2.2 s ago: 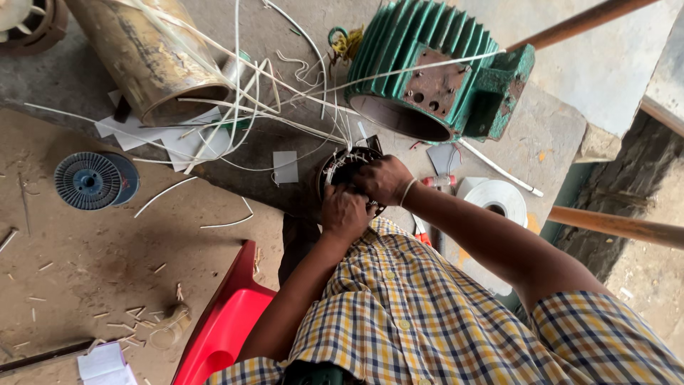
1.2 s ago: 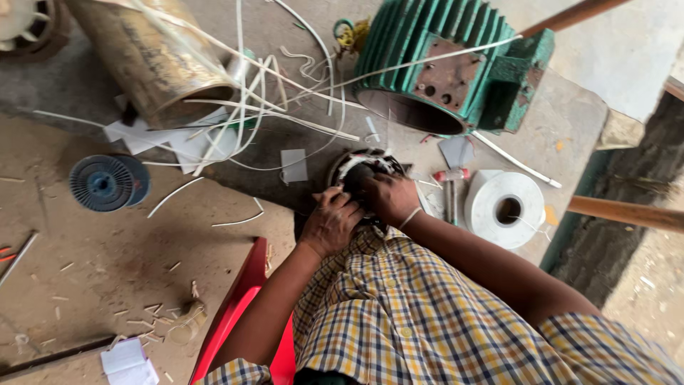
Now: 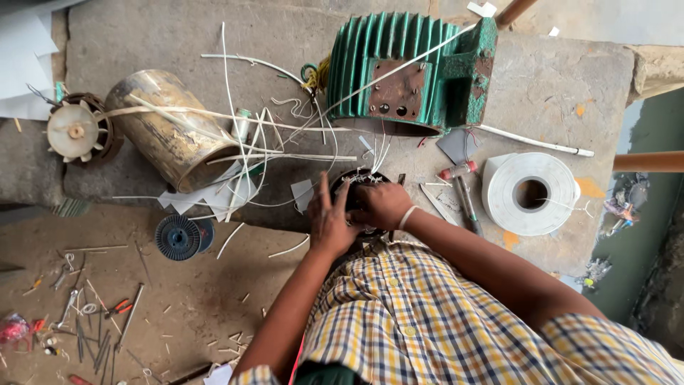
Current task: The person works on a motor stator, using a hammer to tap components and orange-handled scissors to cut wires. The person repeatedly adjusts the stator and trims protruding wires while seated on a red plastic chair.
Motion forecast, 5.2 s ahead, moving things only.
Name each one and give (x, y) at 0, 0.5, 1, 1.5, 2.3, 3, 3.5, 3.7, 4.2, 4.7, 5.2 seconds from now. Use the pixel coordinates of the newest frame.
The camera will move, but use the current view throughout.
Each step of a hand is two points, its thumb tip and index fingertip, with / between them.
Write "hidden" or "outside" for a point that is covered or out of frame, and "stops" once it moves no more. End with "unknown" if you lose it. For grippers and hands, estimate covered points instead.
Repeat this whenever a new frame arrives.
small wound motor stator: (361, 197) (359, 203) (367, 200) (361, 205) (351, 202) (352, 200) (351, 203) (352, 202) (347, 201) (338, 203) (337, 198)
red-tipped hammer: (464, 192) (453, 182) (406, 228) (374, 224) (363, 193) (354, 201) (352, 190) (345, 194) (359, 214) (368, 217) (426, 189)
left hand: (366, 227)/(347, 184) (352, 202)/(345, 201) (361, 193)/(358, 187) (359, 198)/(351, 194) (373, 251)/(366, 254) (369, 252)/(366, 251) (370, 250)/(364, 253) (372, 253)/(371, 250) (375, 248)/(372, 244) (360, 241)/(353, 242) (353, 215)/(347, 218)
right hand: (357, 209)/(360, 196) (445, 197)/(460, 185) (422, 246)/(420, 231) (394, 247)/(388, 224) (379, 224)/(375, 211) (371, 222)/(364, 204) (376, 219)/(365, 202) (375, 210)/(355, 195) (385, 220)/(367, 200) (392, 228)/(374, 210) (398, 204)/(388, 195)

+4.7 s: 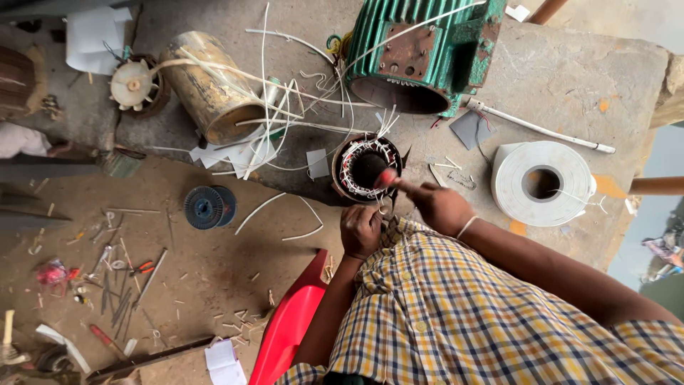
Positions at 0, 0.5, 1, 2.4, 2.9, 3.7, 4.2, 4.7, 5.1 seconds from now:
small wound motor stator: (367, 169) (367, 165) (367, 165) (372, 166) (368, 166) (362, 162) (358, 163) (350, 159) (343, 160)
red-tipped hammer: (391, 180) (456, 163) (449, 153) stops
orange-handled scissors: (437, 178) (437, 178) (437, 178) (437, 178) (437, 178) (437, 178) (437, 178) (437, 178) (428, 198)
left hand: (383, 210)/(377, 209) (379, 184)/(373, 187) (366, 182)/(371, 183) (374, 190)/(371, 191) (382, 191)/(369, 190) (376, 190)/(368, 194) (372, 191)/(366, 193) (369, 181)/(363, 185) (357, 173)/(357, 174)
right hand: (417, 200)/(400, 179) (428, 181)/(418, 172) (393, 202)/(383, 199) (388, 185)/(388, 177) (384, 177)/(382, 179) (368, 166)/(371, 162) (363, 168)/(363, 167) (436, 175)/(443, 171) (427, 222)/(439, 212)

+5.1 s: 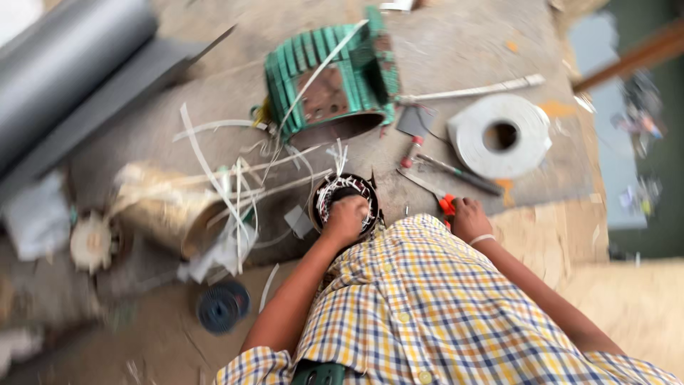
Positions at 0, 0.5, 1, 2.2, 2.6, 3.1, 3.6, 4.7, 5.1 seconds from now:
small wound motor stator: (344, 203) (332, 189) (321, 174) (324, 162) (325, 159) (324, 159) (322, 159) (320, 160) (328, 159)
orange-handled scissors: (438, 198) (405, 227) (392, 287) (408, 279) (409, 279) (404, 273) (391, 254) (385, 244) (396, 246)
left hand: (362, 209)/(363, 209) (358, 203)/(356, 202) (359, 184)/(355, 181) (364, 174)/(361, 173) (365, 173)/(361, 171) (364, 171)/(361, 170) (362, 170)/(360, 168) (358, 171)/(357, 170) (367, 170)/(367, 169)
right hand: (447, 215)/(453, 201) (412, 245)/(414, 236) (400, 289)/(374, 292) (388, 265)/(366, 271) (387, 269)/(367, 275) (383, 266)/(364, 272) (377, 254)/(358, 257) (375, 244)/(355, 247) (383, 245)/(363, 252)

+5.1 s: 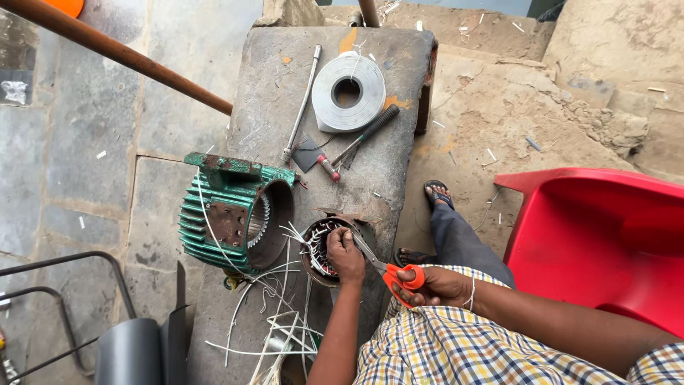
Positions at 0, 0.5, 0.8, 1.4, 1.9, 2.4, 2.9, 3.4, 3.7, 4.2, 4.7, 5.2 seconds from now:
small wound motor stator: (332, 250) (343, 251) (339, 251) (408, 259) (408, 259) (418, 260) (407, 266) (407, 260) (404, 260) (404, 254) stops
orange-handled scissors: (387, 269) (404, 260) (451, 237) (462, 201) (417, 255) stops
left hand: (348, 231)/(347, 230) (356, 231)/(356, 231) (350, 230)/(349, 231) (358, 370)/(357, 358) (392, 324)/(384, 333) (399, 307)/(369, 306) (412, 300)/(415, 295) (421, 285)/(418, 286) (422, 281)/(421, 285) (418, 281)/(416, 287) (418, 280)/(418, 284) (422, 276)/(417, 280)
right hand: (402, 269)/(401, 289) (416, 270)/(427, 285) (464, 252)/(467, 259) (504, 193)/(507, 184) (447, 180)/(443, 179) (416, 286)/(415, 280) (424, 297)/(423, 290) (434, 306)/(431, 305) (405, 277)/(407, 268) (420, 267)/(419, 256) (409, 268)/(406, 260) (409, 272)/(398, 266)

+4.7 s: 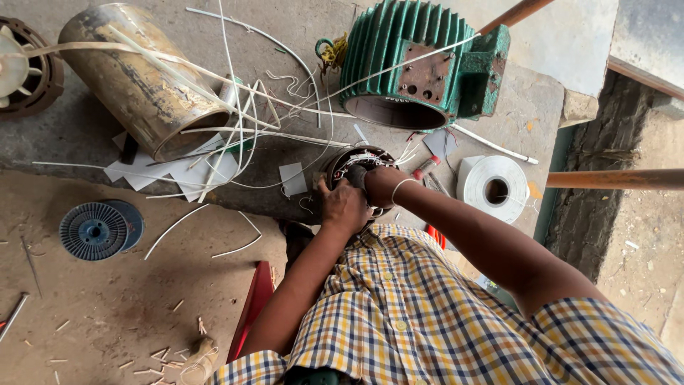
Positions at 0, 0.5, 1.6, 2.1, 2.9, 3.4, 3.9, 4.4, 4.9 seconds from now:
small wound motor stator: (360, 180) (359, 178) (346, 181) (353, 173) (356, 168) (358, 172) (352, 171) (350, 177) (343, 193)
left hand: (370, 209)/(361, 207) (370, 210)/(361, 205) (365, 213)/(361, 207) (367, 206)/(359, 193) (376, 210)/(366, 200) (375, 208)/(364, 201) (371, 198)/(369, 199) (364, 200)/(362, 198) (366, 218)/(362, 216)
right hand: (374, 198)/(377, 193) (368, 197)/(368, 184) (358, 177)/(361, 167) (365, 173)/(362, 155) (379, 188)/(379, 180) (380, 204)/(390, 192) (378, 187)/(381, 186) (378, 196)/(381, 193) (367, 207)/(367, 205)

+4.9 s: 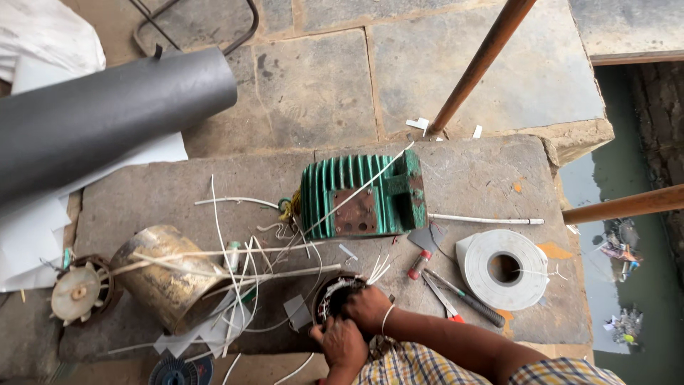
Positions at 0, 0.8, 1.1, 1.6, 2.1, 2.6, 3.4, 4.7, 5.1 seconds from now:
small wound motor stator: (342, 302) (350, 290) (350, 289) (349, 286) (348, 291) (347, 286) (345, 291) stops
left hand: (353, 331)/(351, 329) (367, 314)/(362, 315) (369, 313)/(358, 316) (369, 310)/(355, 312) (369, 313)/(354, 312) (369, 312)/(354, 311) (359, 311)/(355, 316) (355, 320)/(359, 323) (363, 318)/(357, 321)
right hand: (356, 317)/(357, 315) (379, 333)/(373, 325) (382, 321)/(379, 313) (369, 302)/(369, 294) (355, 286)/(356, 284) (366, 295)/(363, 290) (355, 299)/(349, 294) (378, 336)/(373, 326) (385, 348)/(377, 342)

